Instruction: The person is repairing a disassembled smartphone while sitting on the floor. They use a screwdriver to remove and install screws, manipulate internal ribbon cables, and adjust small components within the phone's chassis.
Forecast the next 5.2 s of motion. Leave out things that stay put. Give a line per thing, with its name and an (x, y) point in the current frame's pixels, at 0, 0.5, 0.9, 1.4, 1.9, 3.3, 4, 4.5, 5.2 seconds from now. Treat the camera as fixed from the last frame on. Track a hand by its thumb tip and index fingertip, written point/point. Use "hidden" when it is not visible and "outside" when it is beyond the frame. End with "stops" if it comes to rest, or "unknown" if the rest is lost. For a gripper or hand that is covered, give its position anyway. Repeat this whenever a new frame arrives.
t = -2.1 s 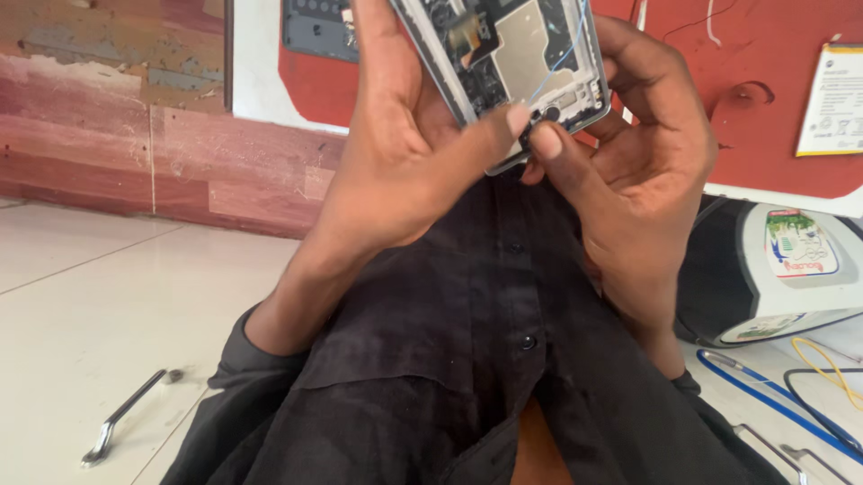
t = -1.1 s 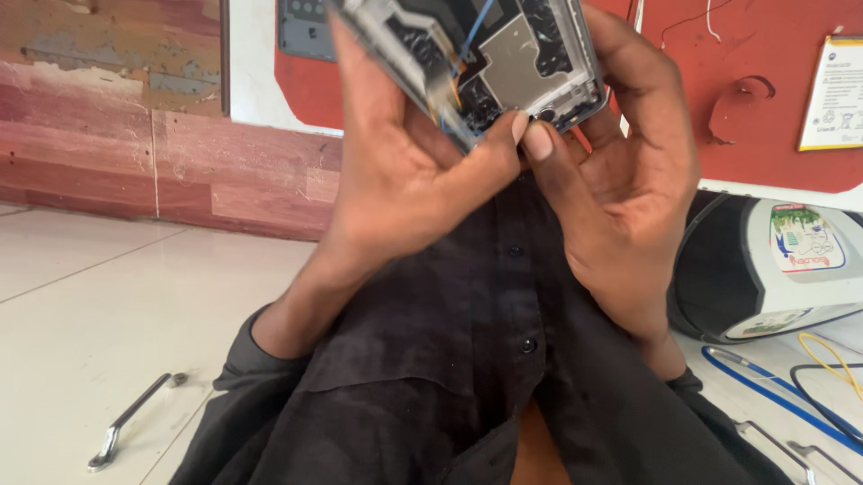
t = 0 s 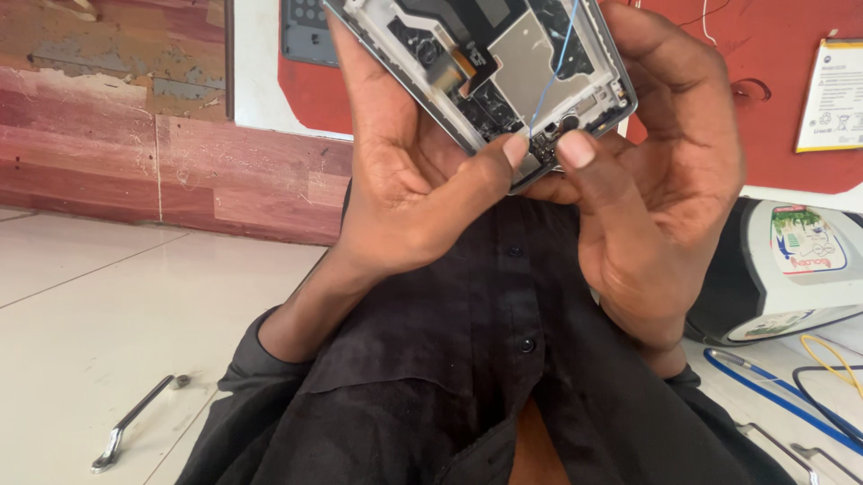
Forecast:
opened smartphone chassis: (485, 61) (481, 51) (476, 53) (463, 47) (483, 62) (478, 64) stops
left hand: (509, 145)/outside (518, 154)/outside (522, 152)/outside (523, 150)/(343, 6) (510, 135)/outside (521, 140)/(341, 2) (514, 141)/(395, 8) (507, 155)/(362, 10) (510, 137)/(394, 10)
right hand: (566, 140)/(623, 28) (545, 130)/(616, 23) (557, 138)/(612, 21) (544, 129)/(600, 28) (557, 129)/(605, 27) (551, 140)/(577, 114) (547, 120)/(586, 93) (611, 110)/(587, 100) (620, 106)/(587, 102)

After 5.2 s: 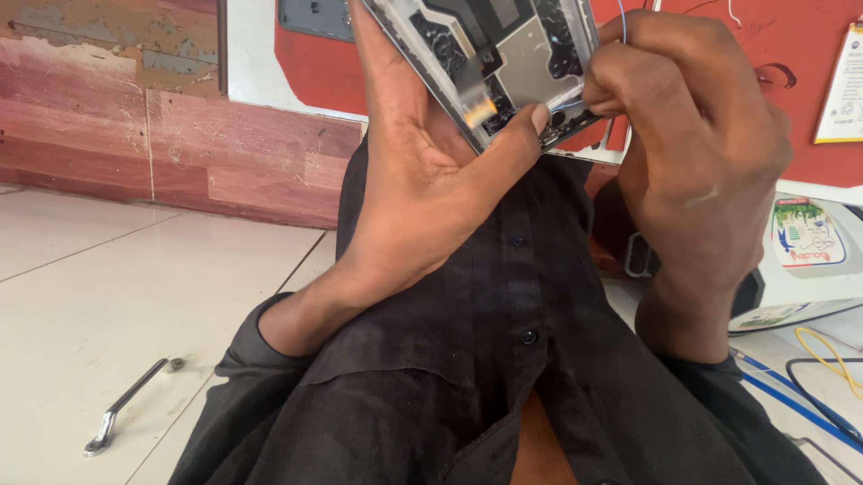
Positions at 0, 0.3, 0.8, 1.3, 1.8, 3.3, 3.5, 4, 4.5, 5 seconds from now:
opened smartphone chassis: (492, 43) (488, 43) (455, 45) (459, 54) (501, 91) (494, 50) (495, 51) (493, 48) (493, 45) (462, 51)
left hand: (528, 123)/outside (535, 118)/outside (541, 158)/(455, 79) (551, 166)/(464, 72) (544, 189)/(559, 129) (552, 141)/(348, 19) (549, 142)/(352, 6) (547, 128)/outside (547, 123)/outside (539, 128)/(464, 47)
right hand: (646, 93)/(612, 87) (605, 101)/(649, 48) (587, 127)/(641, 32) (596, 113)/(639, 43) (636, 119)/(651, 57) (652, 89)/(660, 80) (644, 99)/(670, 81) (638, 94)/(711, 52) (612, 91)/(721, 21) (573, 106)/(647, 7)

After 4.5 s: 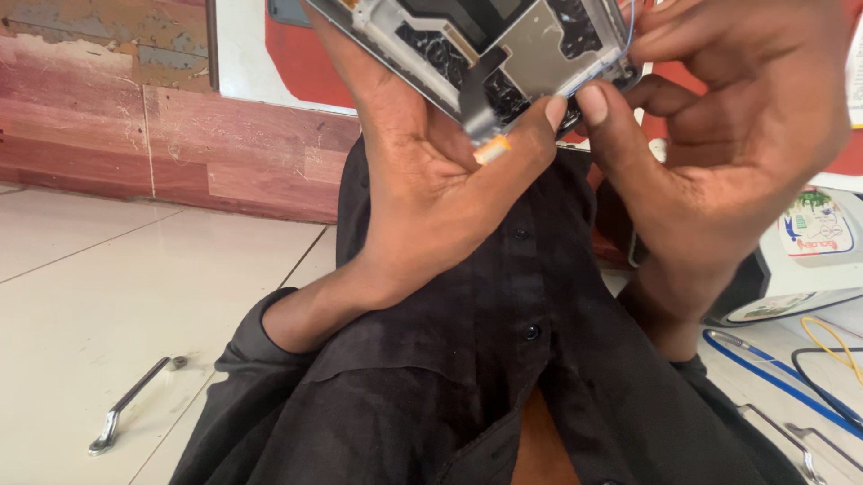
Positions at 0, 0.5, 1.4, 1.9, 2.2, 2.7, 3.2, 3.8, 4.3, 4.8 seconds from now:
opened smartphone chassis: (485, 34) (453, 40) (619, 188) (616, 134) (631, 141) (531, 48) outside outside outside outside
left hand: (543, 115)/outside (536, 120)/(456, 37) (442, 135)/(525, 4) (511, 175)/outside (566, 146)/outside (575, 107)/(533, 17) (551, 48)/outside (536, 40)/outside (540, 53)/outside (534, 38)/outside
right hand: (612, 79)/(727, 2) (571, 97)/outside (586, 109)/outside (617, 109)/(680, 38) (618, 117)/(651, 65) (614, 94)/outside outside (570, 11)/outside outside (571, 10)/outside

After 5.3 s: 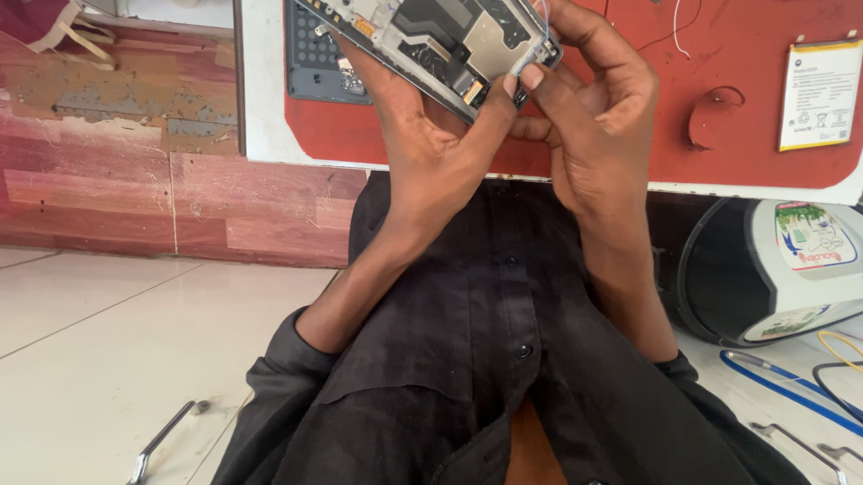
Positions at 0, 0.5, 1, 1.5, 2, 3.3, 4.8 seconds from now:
opened smartphone chassis: (448, 27) (444, 30) (445, 31) (441, 36) (446, 35) (446, 66) (436, 67)
left hand: (499, 91)/(347, 26) (503, 98)/(355, 29) (500, 94)/(348, 27) (503, 100)/(355, 34) (504, 96)/(360, 18) (502, 98)/outside (502, 102)/(359, 28)
right hand: (530, 66)/(537, 16) (529, 67)/(534, 18) (529, 69)/(538, 14) (534, 67)/(537, 23) (529, 65)/(529, 24) (556, 61)/(553, 42) (528, 80)/(543, 41)

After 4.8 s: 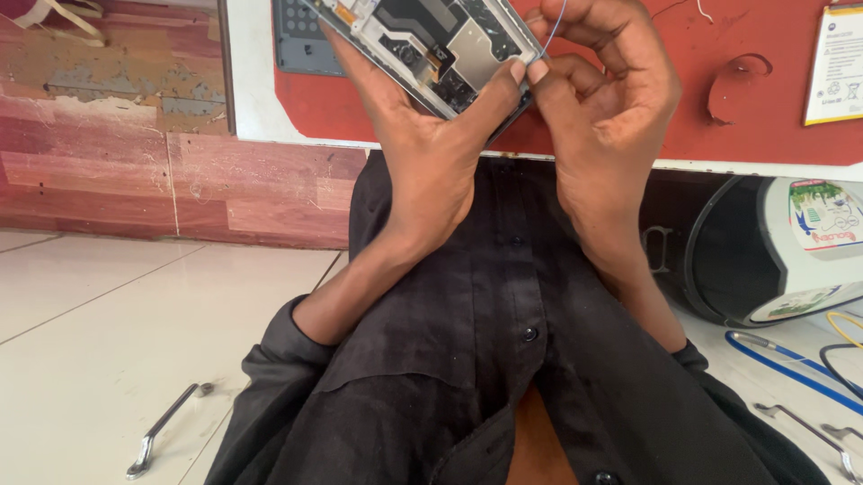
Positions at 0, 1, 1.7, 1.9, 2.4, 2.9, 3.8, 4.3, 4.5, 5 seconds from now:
opened smartphone chassis: (434, 38) (436, 34) (448, 37) (452, 38) (466, 45) (467, 43) (449, 38) (430, 49) stops
left hand: (506, 77)/outside (524, 74)/(330, 4) (527, 87)/(329, 16) (531, 84)/(329, 15) (537, 98)/(347, 9) (528, 101)/outside (508, 71)/outside (436, 30)/outside (455, 43)/outside (470, 44)/outside
right hand: (533, 52)/(552, 7) (547, 57)/(552, 18) (557, 62)/(569, 9) (562, 61)/(569, 3) (564, 64)/(571, 12) (555, 49)/(564, 18) (543, 68)/(576, 8) (521, 89)/(535, 40) (519, 86)/(535, 39) (525, 88)/(541, 25)

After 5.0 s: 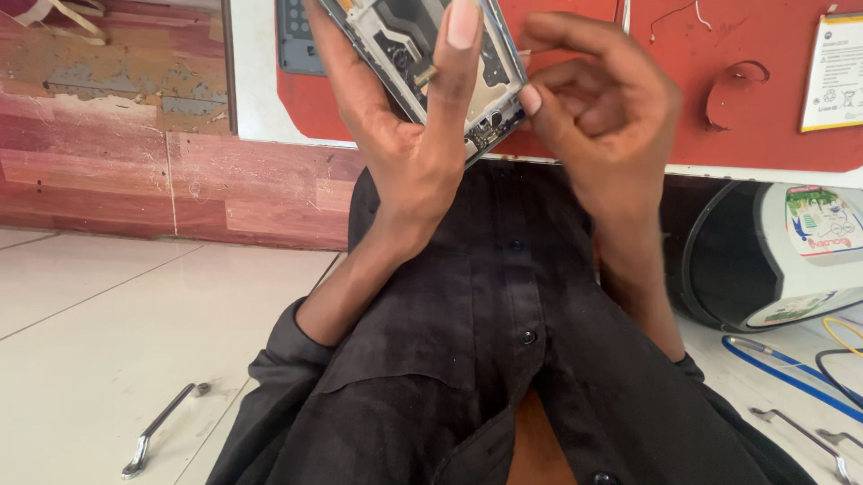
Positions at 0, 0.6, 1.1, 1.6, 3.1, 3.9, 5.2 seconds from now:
opened smartphone chassis: (429, 51) (435, 47) (429, 41) (427, 41) (437, 47) (454, 42) (613, 149)
left hand: (472, 48)/outside (497, 68)/outside (514, 75)/outside (503, 71)/(310, 1) (523, 82)/outside (493, 79)/(343, 16) (583, 90)/(573, 81)
right hand: (526, 92)/(542, 30) (516, 102)/(529, 45) (537, 83)/(531, 45) (542, 79)/(534, 48) (550, 84)/(534, 40) (624, 52)/(604, 27) (640, 114)/(648, 48)

